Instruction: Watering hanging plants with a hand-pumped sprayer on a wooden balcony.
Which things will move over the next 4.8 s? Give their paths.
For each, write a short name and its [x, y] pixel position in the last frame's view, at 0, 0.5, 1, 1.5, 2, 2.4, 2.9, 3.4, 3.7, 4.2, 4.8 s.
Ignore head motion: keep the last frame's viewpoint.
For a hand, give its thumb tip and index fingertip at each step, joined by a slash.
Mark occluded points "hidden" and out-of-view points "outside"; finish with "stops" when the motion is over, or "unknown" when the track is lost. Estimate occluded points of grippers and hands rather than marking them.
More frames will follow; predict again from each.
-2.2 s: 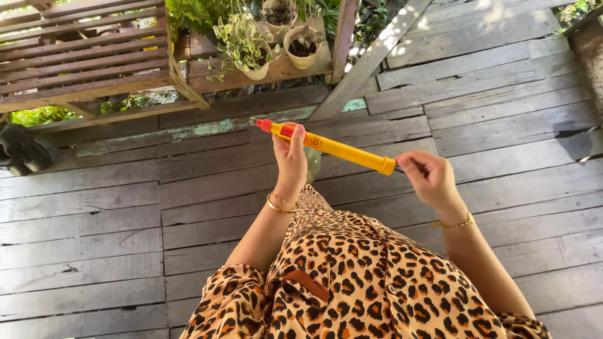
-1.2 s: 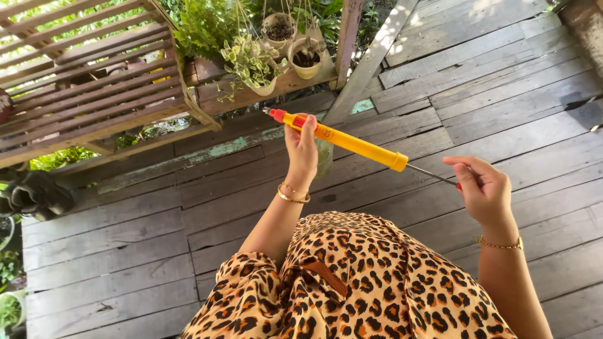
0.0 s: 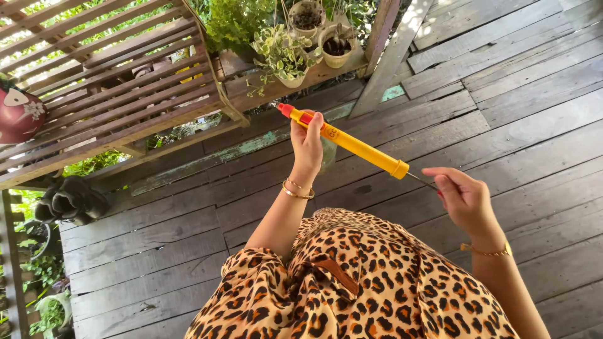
yellow and red hand-pump sprayer with bottle: [344, 140] [348, 145] [348, 153] [333, 154] [313, 151] [312, 151] [333, 154] [334, 155] [335, 154] [309, 141] [311, 143]
left hand: [316, 114]/[315, 115] [323, 118]/[321, 118] [322, 129]/[321, 128] [307, 131]/[305, 130] [284, 131]/[283, 129] [283, 132]/[282, 130] [307, 136]/[305, 133] [309, 134]/[308, 133] [308, 133]/[307, 132] [279, 123]/[277, 121] [281, 124]/[280, 124]
right hand: [438, 176]/[426, 171] [466, 200]/[454, 195] [465, 204]/[452, 200] [442, 193]/[432, 191] [415, 176]/[408, 175] [401, 174]/[395, 170] [394, 165]/[393, 138] [395, 170]/[387, 156] [395, 173]/[389, 162] [455, 166]/[442, 165] [450, 165]/[439, 164]

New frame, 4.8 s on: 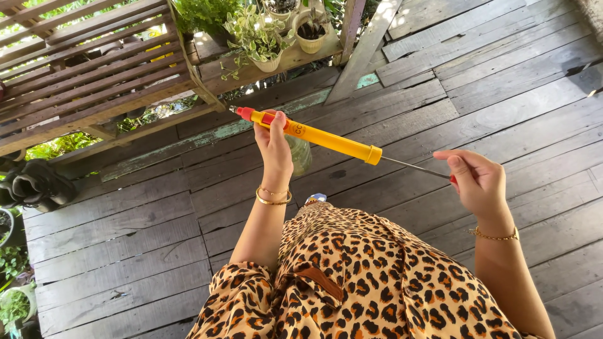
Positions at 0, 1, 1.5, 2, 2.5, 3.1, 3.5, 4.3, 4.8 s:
yellow and red hand-pump sprayer with bottle: [309, 134] [318, 137] [342, 143] [352, 147] [351, 148] [327, 138] [328, 138] [337, 142] [342, 143]
left hand: [277, 114]/[276, 113] [288, 117]/[287, 116] [316, 122]/[312, 120] [324, 127]/[320, 124] [326, 125]/[325, 124] [300, 115]/[299, 113] [300, 116]/[299, 115] [311, 119]/[309, 117] [315, 121]/[313, 118]
right hand: [451, 156]/[439, 155] [437, 161]/[427, 160] [410, 159]/[406, 140] [417, 158]/[412, 144] [416, 175]/[409, 159] [473, 180]/[456, 174] [472, 180]/[454, 174] [459, 181]/[445, 176] [454, 179]/[442, 173]

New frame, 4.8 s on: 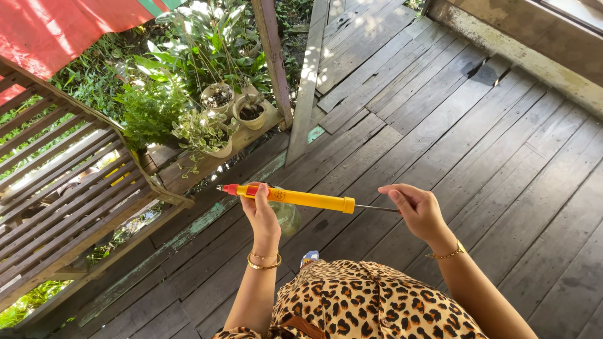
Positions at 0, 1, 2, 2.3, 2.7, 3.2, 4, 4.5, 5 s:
yellow and red hand-pump sprayer with bottle: [288, 197] [316, 199] [334, 210] [333, 209] [334, 203] [334, 210] [333, 208] [333, 204] [322, 198]
left hand: [260, 186]/[258, 185] [288, 186]/[287, 185] [318, 184]/[313, 182] [315, 182]/[315, 180] [319, 177]/[319, 174] [320, 185]/[319, 183] [318, 184]/[318, 182] [318, 181]/[318, 179] [305, 176]/[305, 174]
right hand: [391, 193]/[381, 191] [370, 198]/[360, 202] [325, 197]/[324, 208] [320, 194]/[322, 204] [325, 191]/[325, 198] [325, 198]/[326, 205] [323, 196]/[325, 203] [322, 192]/[322, 200] [309, 186]/[310, 193]

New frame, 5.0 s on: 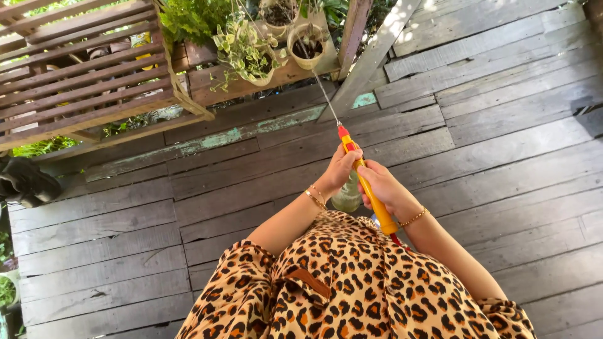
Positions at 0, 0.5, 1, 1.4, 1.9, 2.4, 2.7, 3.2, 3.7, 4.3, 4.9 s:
yellow and red hand-pump sprayer with bottle: [366, 183] [362, 177] [362, 175] [365, 173] [365, 172] [364, 172] [364, 172] [364, 171] [361, 168] [364, 169] [367, 174]
left hand: [358, 152]/[359, 149] [354, 148]/[354, 144] [354, 144]/[355, 141] [358, 141]/[358, 139] [358, 140]/[359, 139] [357, 140]/[357, 138] [357, 140]/[358, 139] [357, 140]/[358, 137] [354, 136]/[356, 133] [358, 132]/[361, 131] [362, 141]/[362, 138]
right hand: [360, 166]/[357, 173] [356, 162]/[351, 167] [356, 158]/[352, 165] [359, 156]/[354, 162] [359, 155]/[354, 161] [358, 156]/[353, 161] [359, 155]/[354, 161] [358, 154]/[354, 161] [356, 151]/[353, 158] [359, 152]/[354, 158] [365, 160]/[356, 161]

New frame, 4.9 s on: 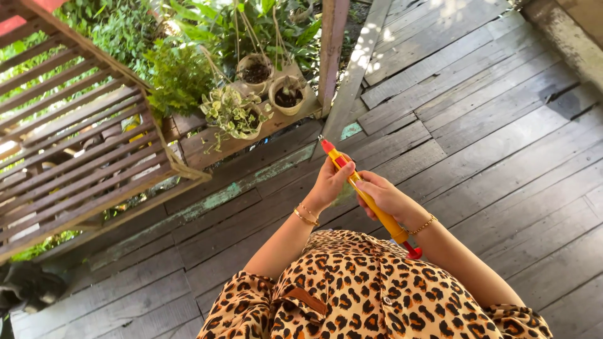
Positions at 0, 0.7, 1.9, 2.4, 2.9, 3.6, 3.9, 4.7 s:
yellow and red hand-pump sprayer with bottle: [363, 193] [370, 186] [419, 204] [417, 200] [391, 185] [382, 191] [376, 189] [366, 183]
left hand: [350, 164]/[350, 161] [350, 160]/[347, 157] [390, 182]/[386, 177] [391, 174]/[388, 170] [362, 165]/[359, 160] [352, 173]/[349, 169] [348, 169]/[346, 166] [337, 166]/[335, 163]
right hand: [358, 180]/[350, 183] [414, 225]/[407, 218] [500, 223]/[480, 217] [495, 231]/[478, 224] [530, 220]/[516, 213] [456, 204]/[440, 200] [452, 206]/[438, 201] [480, 203]/[467, 197]

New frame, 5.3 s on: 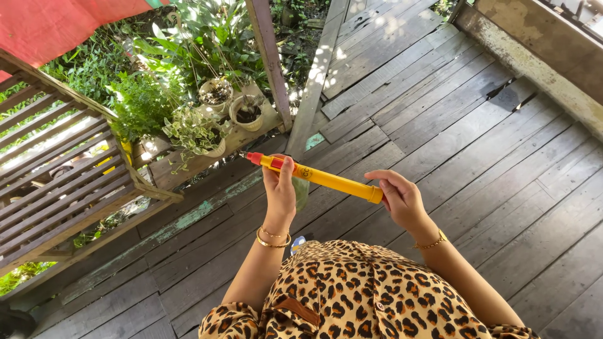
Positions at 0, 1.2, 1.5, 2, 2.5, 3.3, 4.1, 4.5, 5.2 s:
yellow and red hand-pump sprayer with bottle: [314, 175] [317, 173] [311, 175] [312, 186] [315, 192] [315, 201] [309, 210] [298, 211] [289, 213]
left hand: [286, 160]/[285, 158] [289, 162]/[288, 160] [283, 162]/[283, 160] [291, 167]/[288, 164] [297, 171]/[297, 168] [297, 184]/[297, 181] [290, 193]/[290, 190] [277, 196]/[278, 193] [269, 200]/[270, 196]
right hand: [381, 181]/[367, 178] [389, 171]/[374, 166] [377, 179]/[362, 175] [334, 198]/[324, 193] [317, 200]/[310, 194] [312, 208]/[308, 204] [306, 217]/[303, 210] [293, 218]/[293, 217] [285, 221]/[282, 216]

